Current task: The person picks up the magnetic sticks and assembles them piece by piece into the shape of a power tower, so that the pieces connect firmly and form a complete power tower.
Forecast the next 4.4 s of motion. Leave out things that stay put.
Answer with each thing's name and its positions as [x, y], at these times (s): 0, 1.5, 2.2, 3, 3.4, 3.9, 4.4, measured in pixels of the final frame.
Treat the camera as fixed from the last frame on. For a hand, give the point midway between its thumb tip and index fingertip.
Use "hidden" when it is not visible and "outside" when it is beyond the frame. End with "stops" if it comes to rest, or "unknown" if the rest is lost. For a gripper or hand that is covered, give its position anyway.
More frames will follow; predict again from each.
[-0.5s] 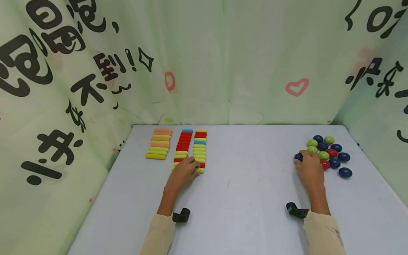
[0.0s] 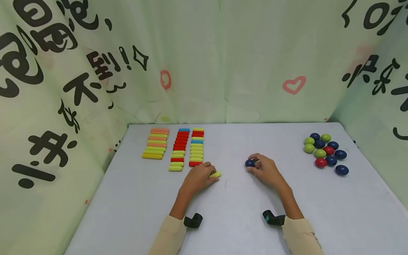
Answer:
dark blue magnetic ball: [250, 164] [231, 168] [228, 170] [222, 172] [218, 172] [213, 170] [213, 171]
short lime green magnetic stick: [215, 175] [232, 181] [234, 182] [234, 180] [231, 177] [225, 169] [226, 170]
short red magnetic stick: [195, 164] [199, 168] [220, 175] [218, 186] [218, 187] [218, 184] [219, 183]
red magnetic ball: [321, 162] [321, 162] [321, 162] [321, 162] [317, 163] [313, 163] [257, 164]
left hand: [222, 176] [205, 167] [227, 174] [231, 172] [228, 172] [223, 169] [223, 169]
right hand: [253, 163] [235, 166] [233, 168] [285, 151] [319, 159] [315, 160] [260, 163]

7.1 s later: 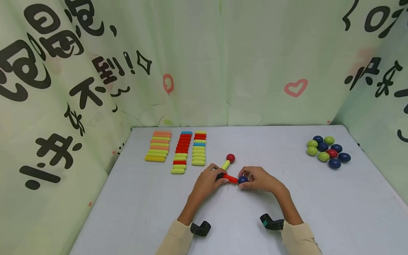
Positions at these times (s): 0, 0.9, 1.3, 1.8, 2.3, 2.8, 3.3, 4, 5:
dark blue magnetic ball: [221, 176] [220, 175] [227, 187] [239, 194] [241, 195] [243, 198] [244, 198] [243, 193] [239, 192]
short lime green magnetic stick: [226, 165] [223, 164] [222, 175] [227, 187] [229, 190] [230, 192] [232, 193] [232, 186] [229, 183]
short red magnetic stick: [231, 178] [233, 176] [238, 181] [242, 182] [242, 183] [240, 185] [240, 184] [243, 181] [241, 180]
red magnetic ball: [230, 158] [225, 156] [218, 166] [216, 182] [217, 186] [220, 189] [221, 191] [221, 179] [220, 175]
dark blue magnetic ball: [243, 181] [245, 176] [248, 176] [245, 172] [243, 171] [237, 173] [236, 173] [243, 170] [243, 169]
short lime green magnetic stick: [198, 163] [198, 163] [199, 165] [210, 164] [220, 172] [227, 176] [229, 179] [233, 174] [232, 172]
short lime green magnetic stick: [178, 171] [178, 171] [178, 171] [178, 171] [178, 171] [178, 171] [178, 171] [182, 171] [216, 163]
left hand: [232, 176] [219, 165] [207, 165] [216, 164] [226, 170] [232, 175] [234, 178] [193, 172] [223, 163]
right hand: [244, 181] [244, 177] [248, 177] [248, 170] [246, 170] [241, 171] [240, 171] [245, 169] [245, 168]

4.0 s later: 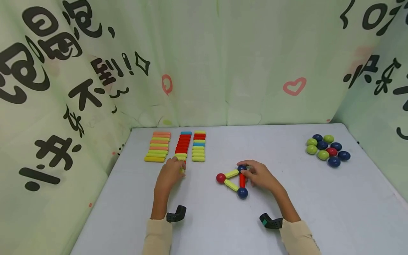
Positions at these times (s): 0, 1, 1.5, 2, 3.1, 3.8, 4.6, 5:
dark blue magnetic ball: [242, 193] [239, 191] [239, 192] [238, 188] [227, 178] [227, 174] [220, 167] [217, 163]
short lime green magnetic stick: [231, 186] [229, 183] [228, 182] [230, 177] hidden [230, 160] stops
short red magnetic stick: [242, 181] [241, 180] [240, 179] [243, 177] [238, 174] [238, 171] [232, 171] [228, 171]
red magnetic ball: [221, 178] [220, 175] [220, 175] [224, 168] [229, 157] [232, 155] [237, 156] [237, 157]
dark blue magnetic ball: [242, 169] [242, 169] [242, 169] [247, 168] [248, 169] [250, 168] [238, 175] [236, 176]
short lime green magnetic stick: [232, 174] [231, 172] [231, 172] [236, 168] [238, 163] [241, 161] [237, 164] [237, 162]
short lime green magnetic stick: [181, 171] [215, 163] [221, 167] [225, 161] [229, 150] [233, 148] [239, 149] [239, 150]
short lime green magnetic stick: [198, 159] [198, 159] [198, 159] [200, 159] [228, 169] [228, 167] [219, 155] [218, 156]
short lime green magnetic stick: [178, 167] [178, 167] [178, 167] [178, 167] [178, 167] [181, 167] [228, 170] [235, 169]
left hand: [192, 172] [222, 163] [227, 166] [209, 162] [234, 166] [190, 167] [233, 169] [240, 167]

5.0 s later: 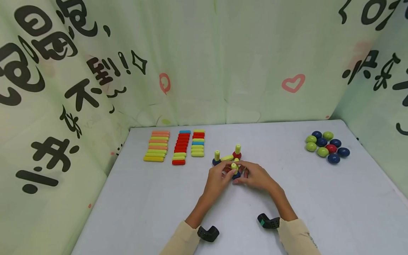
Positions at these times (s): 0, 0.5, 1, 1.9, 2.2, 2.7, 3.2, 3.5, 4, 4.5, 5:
dark blue magnetic ball: [216, 162] [216, 160] [216, 163] [222, 170] [222, 170] [225, 172] [227, 174] [234, 178] [235, 175] stops
short lime green magnetic stick: [227, 158] [227, 158] [227, 159] [230, 162] [230, 162] [231, 162] [231, 160] [232, 165] stops
short red magnetic stick: [227, 170] [227, 170] [227, 170] [234, 173] [234, 172] [237, 172] [239, 170] [245, 171] [244, 166] stops
red magnetic ball: [237, 155] [237, 156] [237, 155] [236, 156] [236, 155] [234, 155] [231, 154] [231, 158] [228, 156] stops
dark blue magnetic ball: [236, 175] [236, 176] [236, 176] [246, 175] [246, 175] [249, 172] [250, 168] [254, 167] [251, 161] stops
short lime green magnetic stick: [238, 149] [238, 148] [238, 149] [238, 149] [237, 150] [236, 149] [232, 148] [232, 151] [228, 149] stops
short lime green magnetic stick: [217, 155] [217, 155] [217, 156] [222, 163] [223, 163] [225, 165] [228, 167] [235, 171] [236, 168] stops
short lime green magnetic stick: [234, 168] [236, 169] [237, 169] [247, 168] [247, 168] [250, 165] [251, 161] [255, 160] [252, 154] stops
lime green magnetic ball: [311, 147] [311, 147] [309, 144] [249, 139] [239, 142] [236, 141] [233, 140] [232, 144] [229, 141] stops
lime green magnetic ball: [323, 152] [323, 152] [323, 152] [323, 152] [323, 152] [323, 152] [307, 150] [298, 150] [283, 149] [254, 145] [253, 146]
left hand: [240, 165] [237, 165] [225, 160] [230, 167] [231, 167] [233, 170] [235, 170] [240, 180] [241, 175] [242, 174] [234, 162]
right hand: [238, 172] [246, 168] [310, 141] [252, 139] [242, 141] [259, 136] [320, 146] [319, 150] [286, 148] [257, 145] [263, 141]

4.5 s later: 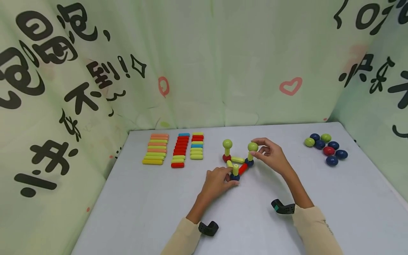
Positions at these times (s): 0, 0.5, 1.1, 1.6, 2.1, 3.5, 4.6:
dark blue magnetic ball: [235, 177] [236, 177] [239, 176] [245, 180] [248, 181] [247, 178] [248, 177]
short lime green magnetic stick: [229, 164] [230, 166] [231, 168] [235, 172] stops
red magnetic ball: [227, 157] [227, 158] [226, 159] [225, 166] stops
dark blue magnetic ball: [249, 162] [249, 162] [248, 160] [247, 160] [246, 160] [242, 157] [241, 156]
short lime green magnetic stick: [227, 152] [227, 152] [226, 153] [226, 160] stops
short lime green magnetic stick: [235, 170] [236, 170] [239, 170] [245, 173] [249, 174] stops
short lime green magnetic stick: [251, 156] [250, 156] [249, 154] [247, 154] [246, 154] [242, 152] [241, 151]
lime green magnetic ball: [227, 144] [228, 144] [227, 145] [226, 151] [227, 155] stops
lime green magnetic ball: [252, 147] [252, 148] [250, 146] [249, 145] [248, 146] [243, 144] [242, 143]
dark blue magnetic ball: [331, 161] [331, 161] [329, 161] [328, 160] [288, 152] [250, 164] [250, 163]
left hand: [240, 176] [232, 164] [236, 162] [234, 166] [234, 167] [232, 167] [159, 164]
right hand: [256, 147] [262, 143] [326, 149] [332, 158] [290, 151] [255, 164] [250, 176]

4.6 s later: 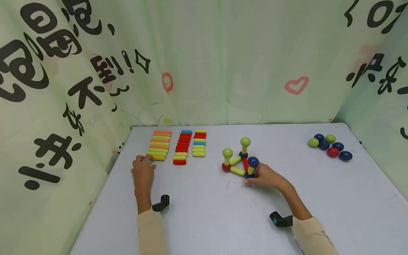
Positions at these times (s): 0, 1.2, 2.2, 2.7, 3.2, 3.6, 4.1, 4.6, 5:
dark blue magnetic ball: [250, 176] [243, 179] [243, 178] [243, 178] [246, 177] [247, 176] [241, 168] stops
short lime green magnetic stick: [237, 171] [231, 178] [231, 178] [231, 179] [233, 179] [241, 186] hidden hidden hidden
short red magnetic stick: [245, 164] [237, 169] [237, 169] [237, 169] [238, 169] [236, 174] [233, 170] stops
red magnetic ball: [226, 167] [219, 177] [219, 178] [219, 178] [222, 181] [232, 195] [239, 191] stops
dark blue magnetic ball: [244, 155] [232, 160] [232, 161] [232, 161] [232, 162] [222, 171] [219, 175] stops
short lime green magnetic stick: [235, 161] [226, 167] [227, 168] [227, 168] [228, 170] [225, 182] [228, 182] stops
short lime green magnetic stick: [227, 161] [219, 172] [219, 172] [219, 172] [222, 175] [232, 190] [240, 186] stops
short lime green magnetic stick: [251, 170] [245, 175] [244, 174] [244, 174] [247, 173] [248, 171] [242, 162] stops
short lime green magnetic stick: [244, 149] [232, 155] [232, 155] [233, 155] [231, 155] [223, 166] [220, 169] stops
lime green magnetic ball: [228, 153] [219, 163] [219, 165] [219, 165] [223, 167] [234, 183] [242, 178] stops
lime green magnetic ball: [245, 142] [232, 147] [233, 147] [233, 147] [232, 148] [224, 159] [220, 161] stops
dark blue magnetic ball: [253, 162] [246, 167] [246, 166] [246, 166] [249, 165] [250, 164] [244, 154] stops
long yellow magnetic stick: [156, 158] [206, 149] [225, 158] [228, 159] [228, 160] [227, 174] [230, 176] stops
long lime green magnetic stick: [157, 154] [157, 154] [157, 154] [157, 154] [157, 154] [157, 159] [195, 151] [220, 154] [228, 159]
left hand: [161, 161] [210, 148] [226, 161] [217, 151] [168, 154] [165, 156] [199, 145] [225, 153] [228, 161]
right hand: [252, 175] [243, 174] [243, 174] [242, 173] [243, 173] [248, 174] [247, 166] [244, 164] [244, 163]

